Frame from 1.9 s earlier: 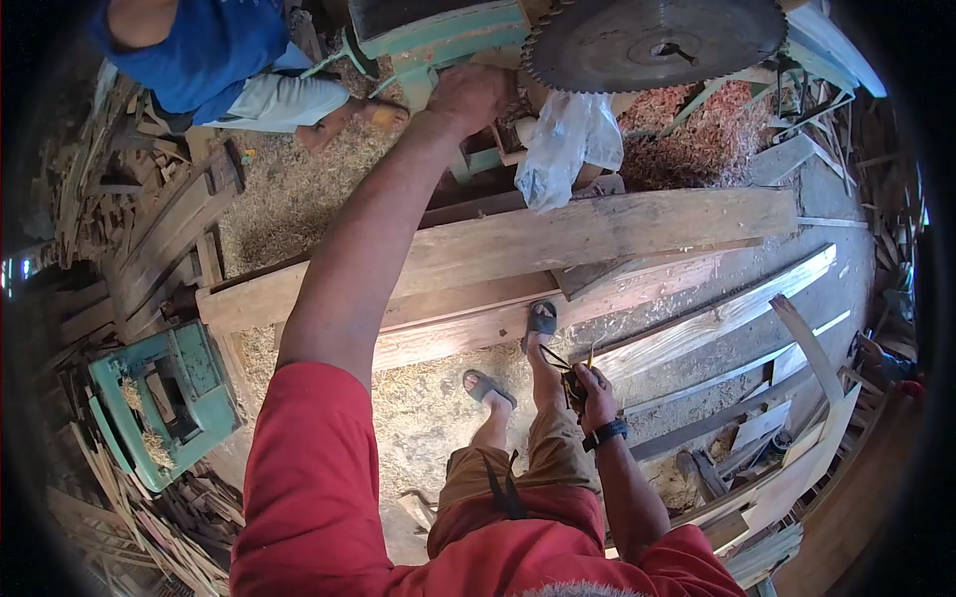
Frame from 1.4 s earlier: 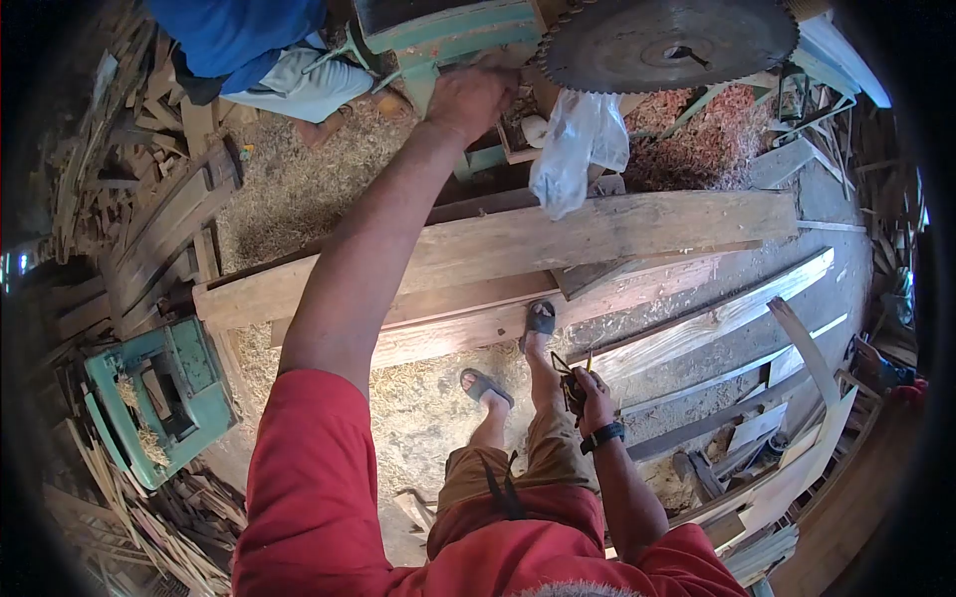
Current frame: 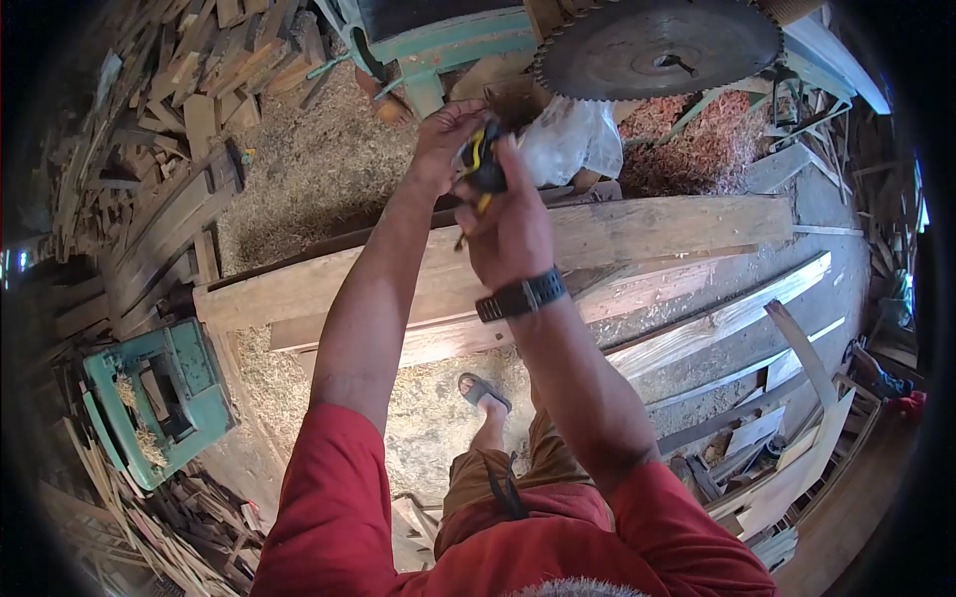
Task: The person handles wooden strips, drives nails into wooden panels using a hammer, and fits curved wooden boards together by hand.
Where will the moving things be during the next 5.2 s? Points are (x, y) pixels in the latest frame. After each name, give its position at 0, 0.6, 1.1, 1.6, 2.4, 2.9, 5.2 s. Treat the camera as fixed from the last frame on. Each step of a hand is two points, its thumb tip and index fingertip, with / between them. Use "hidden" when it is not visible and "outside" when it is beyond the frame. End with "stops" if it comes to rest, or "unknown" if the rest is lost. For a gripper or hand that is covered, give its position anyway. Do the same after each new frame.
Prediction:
black and yellow tape measure: (481, 157) (497, 152) (519, 133) (541, 116) (544, 132) hidden hidden
yellow pencil: (472, 221) (483, 198) hidden hidden (598, 453) (705, 574) hidden
left hand: (481, 112)/(487, 107) (473, 106)/(476, 98) (408, 219)/(409, 218) (425, 105)/(428, 99) (499, 417)/(504, 410) (634, 439)/(630, 443) unknown
right hand: (503, 147)/(483, 153) (521, 129)/(501, 132) (509, 95)/(491, 116) (489, 101)/(476, 101) (586, 457)/(579, 450) (704, 572)/(702, 565) unknown

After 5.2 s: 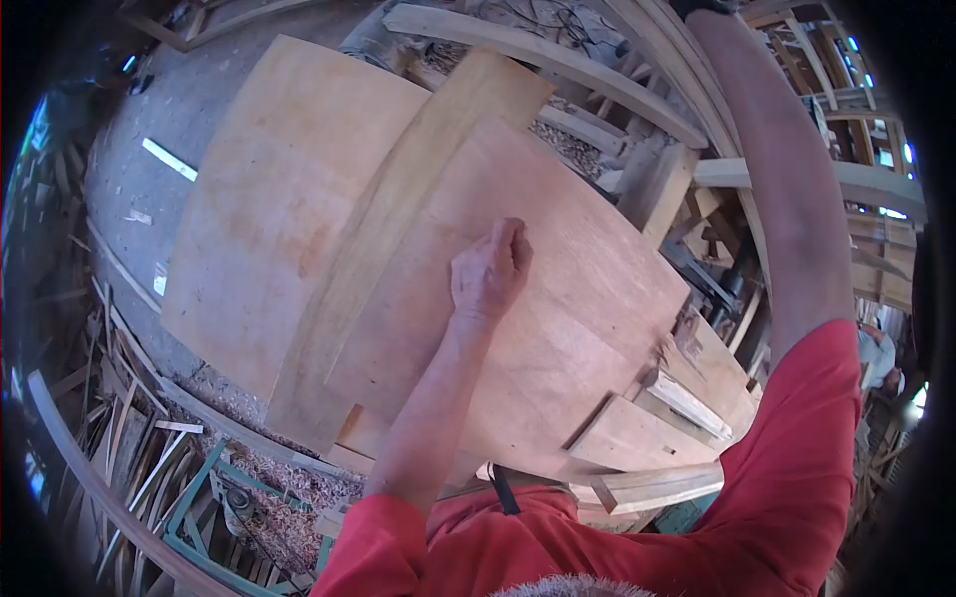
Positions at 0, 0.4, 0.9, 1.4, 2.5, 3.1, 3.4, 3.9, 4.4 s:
yellow pencil: hidden (804, 102) (633, 193) (609, 302) (571, 299) (572, 306) (567, 302) (549, 295) (539, 288)
red-handled claw hammer: hidden (739, 155) (597, 305) (602, 296) (548, 268) (551, 273) (545, 267) (530, 254) (521, 247)
small metal nail: hidden (508, 232) (466, 242) hidden (448, 200) (464, 205) (460, 192) stops

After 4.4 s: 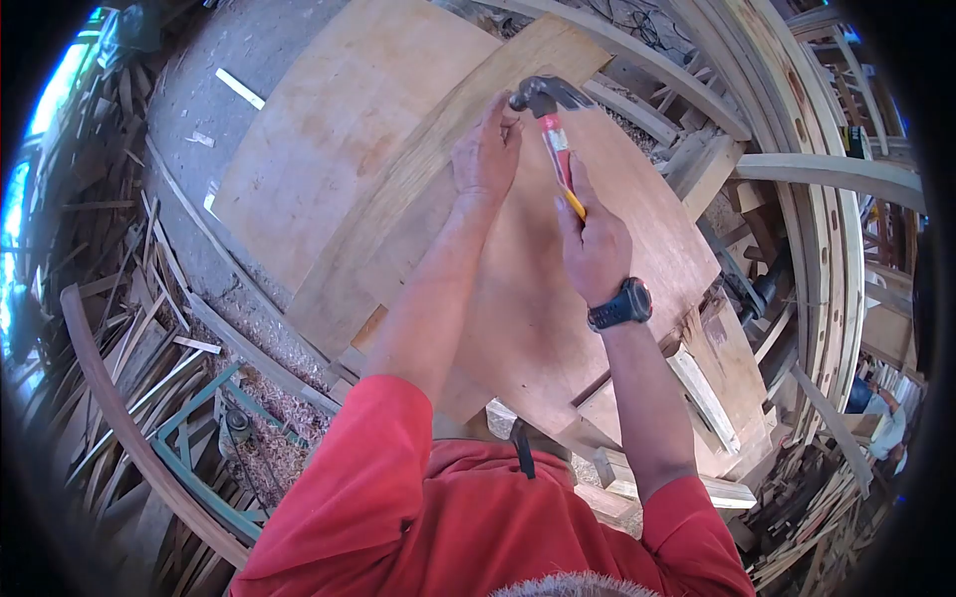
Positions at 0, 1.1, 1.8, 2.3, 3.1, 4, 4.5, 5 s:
yellow pencil: (574, 201) (572, 192) (565, 202) (563, 204) (570, 205) (617, 323) (611, 326) (528, 324)
red-handled claw hammer: (562, 161) (560, 157) (554, 168) (556, 172) (559, 173) (606, 284) (597, 286) (500, 285)
left hand: (517, 130)/(505, 94) (491, 126)/(480, 92) (489, 128)/(485, 94) (487, 128)/(485, 96) (498, 214)/(502, 183) (505, 220)/(500, 205) (498, 239)/(491, 230) (397, 259)/(399, 249)
right hand: (562, 207)/(574, 161) (564, 205)/(574, 157) (565, 206)/(578, 158) (563, 208)/(577, 160) (565, 217)/(573, 169) (596, 315)/(618, 281) (586, 318)/(606, 279) (504, 318)/(513, 275)

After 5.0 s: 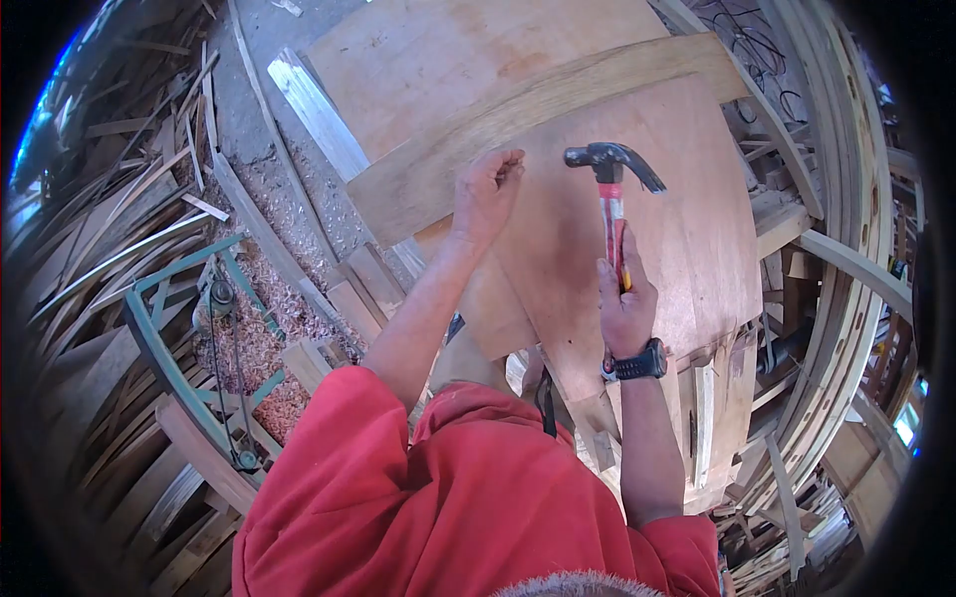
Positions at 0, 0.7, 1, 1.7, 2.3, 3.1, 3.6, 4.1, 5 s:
yellow pencil: (626, 278) (574, 255) (566, 257) (562, 244) (561, 251) (623, 288) (645, 386) (682, 175) (682, 510)
red-handled claw hammer: (614, 231) (564, 206) (559, 205) (555, 200) (553, 202) (619, 239) (657, 345) (698, 162) (681, 498)
small metal nail: (641, 182) (641, 182) (641, 182) (641, 182) (641, 182) (643, 179) (645, 177) (626, 194) hidden
left hand: (516, 167)/(520, 159) (513, 161)/(505, 133) (512, 163)/(499, 128) (483, 159)/(472, 122) (483, 161)/(475, 124) (520, 161)/(522, 126) (640, 179)/(641, 173) (621, 203)/(626, 195) (636, 317)/(635, 302)
right hand: (606, 263)/(628, 228) (570, 248)/(584, 200) (570, 250)/(575, 200) (563, 234)/(571, 188) (567, 234)/(573, 192) (608, 276)/(631, 239) (638, 366)/(665, 346) (680, 197)/(699, 172) (673, 506)/(681, 488)

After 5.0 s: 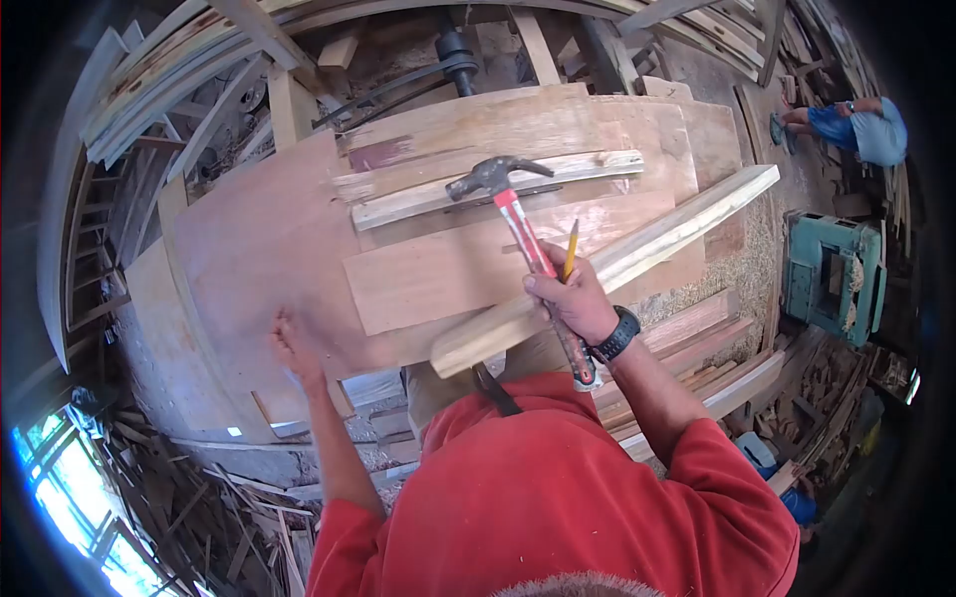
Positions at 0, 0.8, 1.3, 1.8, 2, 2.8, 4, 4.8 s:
yellow pencil: (571, 251) (703, 283) (788, 217) (797, 111) (757, 41) outside hidden hidden
red-handled claw hammer: (533, 257) (686, 261) (786, 202) (804, 114) (774, 61) outside stops
long pale wooden strip: (615, 263) (615, 263) (615, 263) (639, 238) (654, 233) (651, 240) (679, 221) (679, 221)
left hand: (282, 321)/(282, 313) (655, 280)/(657, 277) (759, 217)/(755, 217) (746, 204)/(744, 198) (745, 200)/(744, 194) (715, 237)/(690, 239) (726, 211)/(715, 207) (729, 228)/(720, 225)
right hand: (527, 282)/(521, 253) (674, 284)/(668, 258) (776, 215)/(764, 199) (786, 109)/(780, 118) (747, 44)/(744, 56) outside (821, 183)/(820, 184) (797, 156)/(791, 154)

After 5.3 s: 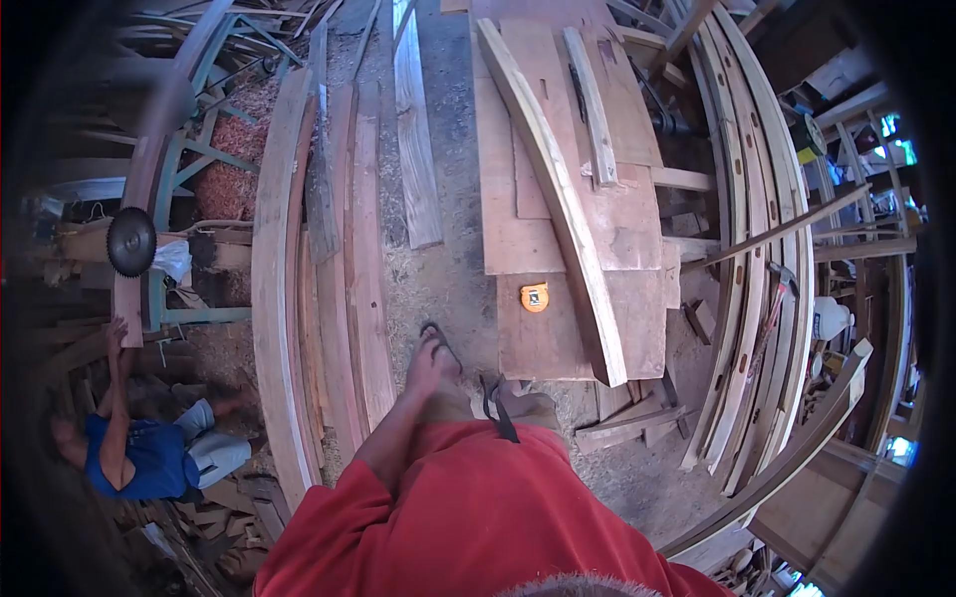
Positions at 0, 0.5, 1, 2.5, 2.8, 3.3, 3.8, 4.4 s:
left hand: (444, 351)/(438, 338) (256, 317)/(280, 319) (66, 412)/(89, 420) (278, 371)/(288, 376) (204, 327)/(214, 328) (81, 293)/(87, 285) (67, 271)/(70, 268) (64, 264)/(68, 261)
right hand: (568, 488)/(567, 485) (500, 392)/(495, 380) (451, 311)/(449, 299) (40, 236)/(26, 236) (42, 229)/(30, 233) stops

